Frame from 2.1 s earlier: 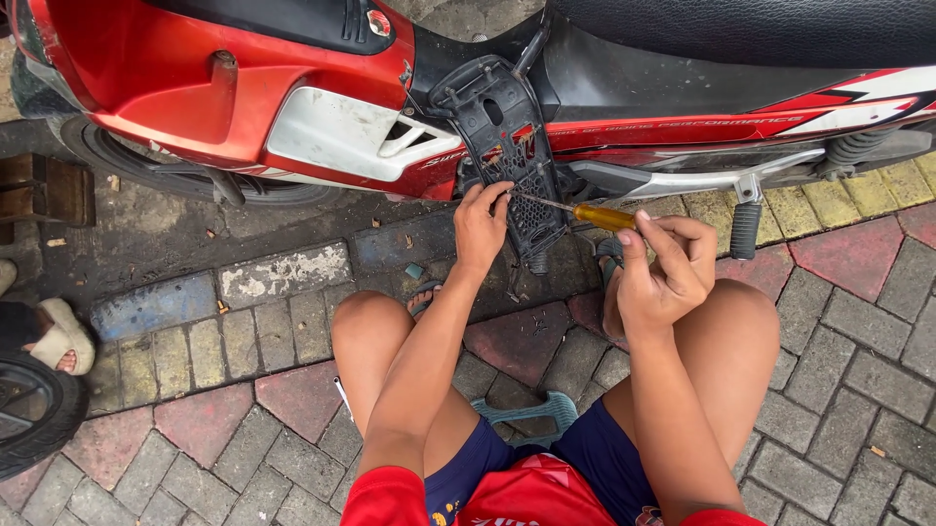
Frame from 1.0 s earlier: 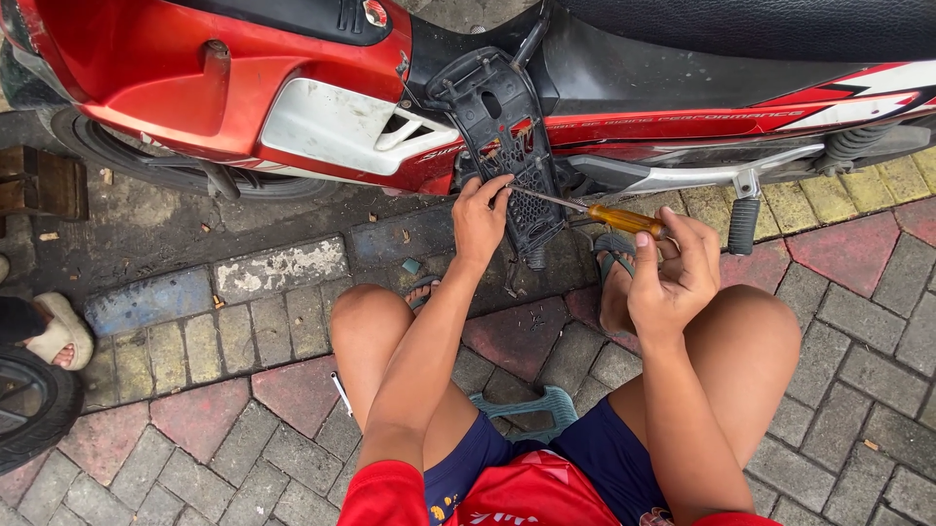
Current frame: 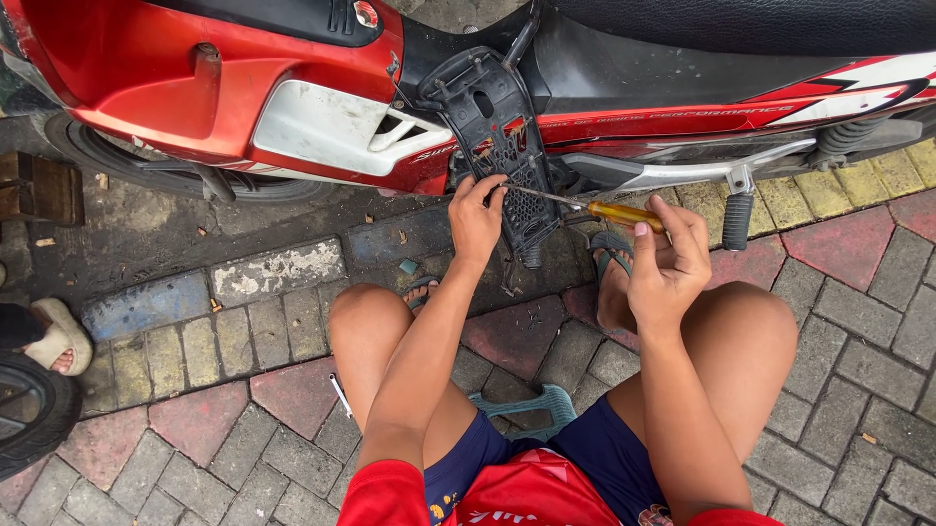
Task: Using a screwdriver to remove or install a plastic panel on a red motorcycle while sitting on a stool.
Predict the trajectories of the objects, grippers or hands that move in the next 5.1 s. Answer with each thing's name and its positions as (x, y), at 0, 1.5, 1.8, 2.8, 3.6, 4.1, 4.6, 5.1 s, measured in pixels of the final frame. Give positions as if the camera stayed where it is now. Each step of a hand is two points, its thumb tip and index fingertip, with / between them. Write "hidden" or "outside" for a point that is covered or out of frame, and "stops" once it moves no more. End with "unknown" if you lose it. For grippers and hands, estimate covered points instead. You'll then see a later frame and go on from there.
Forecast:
yellow-handled screwdriver: (592, 207) (608, 215) (674, 222) (714, 283) (714, 278) (714, 273) (706, 266) (689, 252)
left hand: (499, 189)/(502, 176) (508, 186)/(507, 185) (517, 199)/(515, 193) (471, 264)/(468, 266) (506, 324)/(508, 323) (501, 348)/(509, 337) (490, 348)/(496, 338) (479, 293)/(479, 292)
right hand: (645, 222)/(662, 198) (655, 226)/(680, 204) (742, 226)/(768, 207) (764, 249)/(760, 235) (767, 243)/(756, 228) (771, 242)/(759, 220) (758, 230)/(747, 212) (746, 223)/(729, 200)

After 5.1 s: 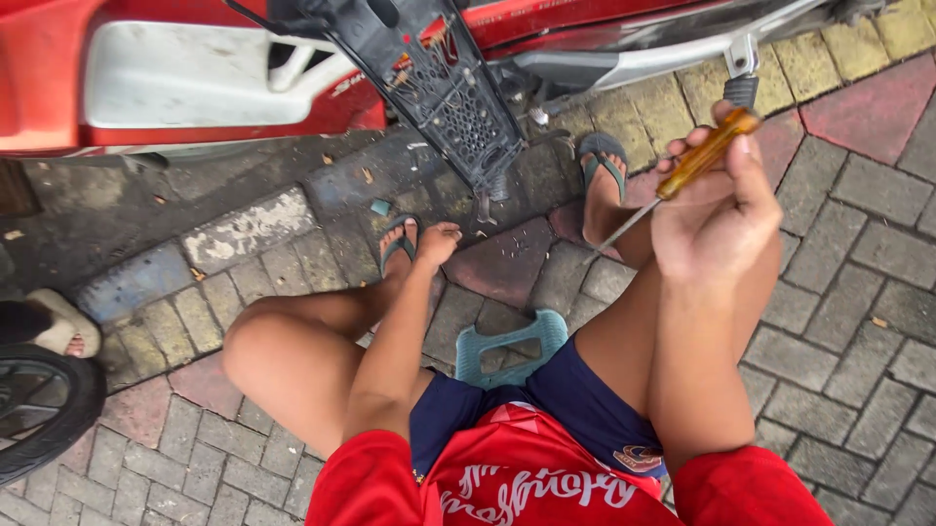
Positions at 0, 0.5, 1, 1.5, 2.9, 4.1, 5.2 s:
yellow-handled screwdriver: (670, 188) (587, 142) (580, 143) (583, 168) (522, 174) stops
left hand: (460, 232)/(460, 230) (378, 159)/(404, 154) (415, 132)/(411, 126) (428, 125)/(419, 130) (429, 138)/(408, 107) (433, 132)/(422, 113) (433, 131)/(422, 111)
right hand: (742, 145)/(723, 112) (569, 168)/(590, 124) (635, 126)/(651, 104) (639, 155)/(662, 152) (552, 200)/(570, 195) (544, 207)/(560, 198) (547, 205)/(562, 200)

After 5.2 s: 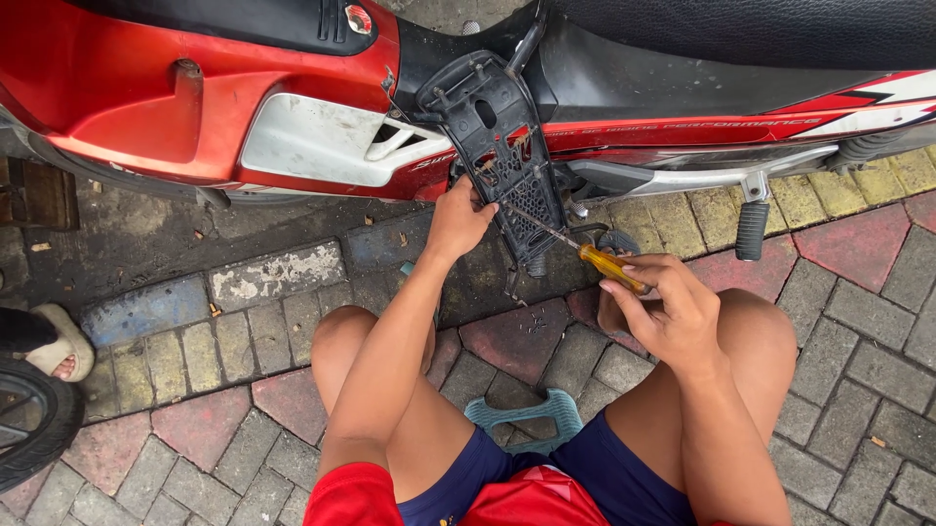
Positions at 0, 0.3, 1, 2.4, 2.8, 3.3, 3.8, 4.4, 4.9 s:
yellow-handled screwdriver: (585, 251) (585, 250) (611, 245) (627, 244) (630, 245) (602, 252) (587, 250) stops
left hand: (493, 206)/(484, 189) (496, 205)/(484, 184) (499, 235)/(488, 235) (498, 205)/(500, 198) (499, 204)/(499, 197) (481, 214)/(462, 196) (489, 207)/(483, 197) (484, 205)/(476, 195) (464, 189)/(457, 177)
right hand: (608, 276)/(622, 273) (608, 276)/(623, 272) (636, 266)/(659, 263) (659, 262)/(686, 253) (662, 262)/(690, 255) (626, 272)/(652, 264) (614, 273)/(638, 265) stops

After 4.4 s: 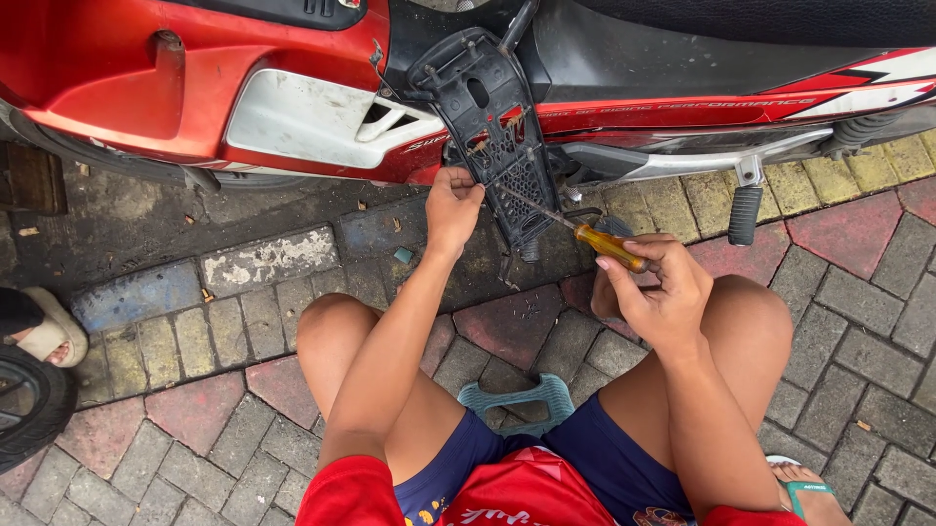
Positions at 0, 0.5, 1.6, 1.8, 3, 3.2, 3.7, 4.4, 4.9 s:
yellow-handled screwdriver: (582, 232) (586, 230) (578, 233) (572, 239) (572, 249) (576, 247) (574, 250) (575, 244) (574, 239)
left hand: (477, 188)/(469, 178) (457, 171)/(450, 159) (485, 196)/(481, 186) (484, 196)/(482, 186) (491, 186)/(484, 186) (495, 178)/(481, 184) stops
right hand: (606, 255)/(632, 249) (611, 254)/(637, 246) (600, 255)/(617, 252) (591, 265)/(608, 261) (598, 263)/(588, 240) (602, 258)/(597, 240) (583, 270)/(585, 249) (590, 261)/(590, 247) (590, 260)/(592, 239)

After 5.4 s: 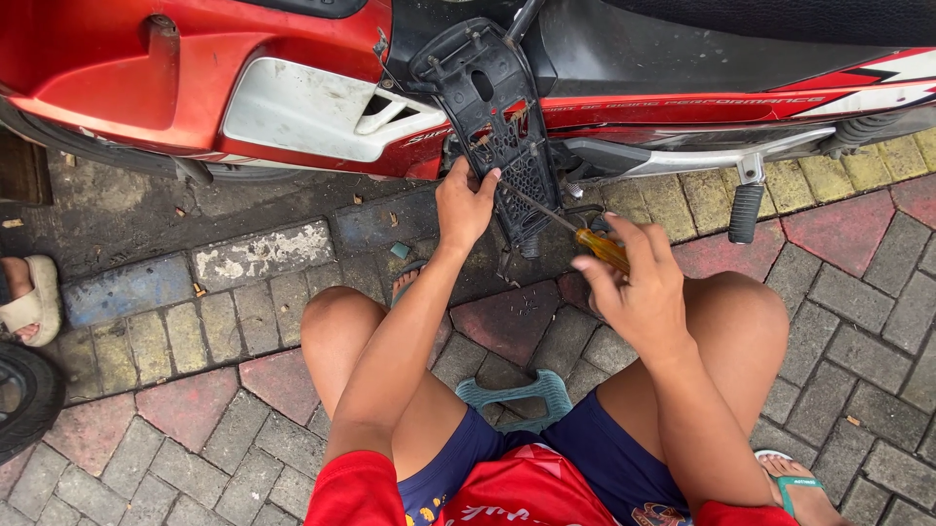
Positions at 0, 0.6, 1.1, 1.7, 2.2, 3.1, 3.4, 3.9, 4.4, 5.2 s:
right hand: (578, 256)/(609, 216) (589, 250)/(596, 233) (606, 243)/(610, 221) (599, 246)/(602, 228) (592, 248)/(613, 218) (589, 249)/(596, 225) (606, 242)/(610, 224) (601, 250)/(598, 237) (601, 246)/(602, 231) (613, 241)/(616, 221)

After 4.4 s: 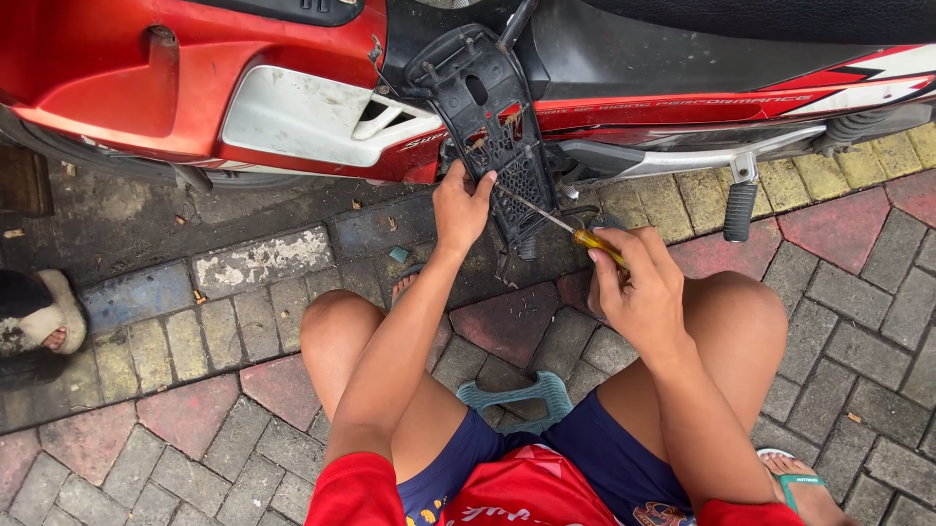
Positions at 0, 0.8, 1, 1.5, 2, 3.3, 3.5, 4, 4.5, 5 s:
left hand: (491, 173)/(480, 181) (490, 174)/(479, 181) (490, 174)/(479, 181) (491, 191)/(496, 175) (493, 190)/(503, 182) stops
right hand: (595, 246)/(595, 231) (607, 241)/(609, 221) (598, 245)/(603, 227) (594, 253)/(586, 246) (608, 241)/(610, 224) (597, 249)/(600, 233) (592, 251)/(593, 234) (598, 250)/(596, 236) (610, 243)/(613, 222) (599, 252)/(599, 238)

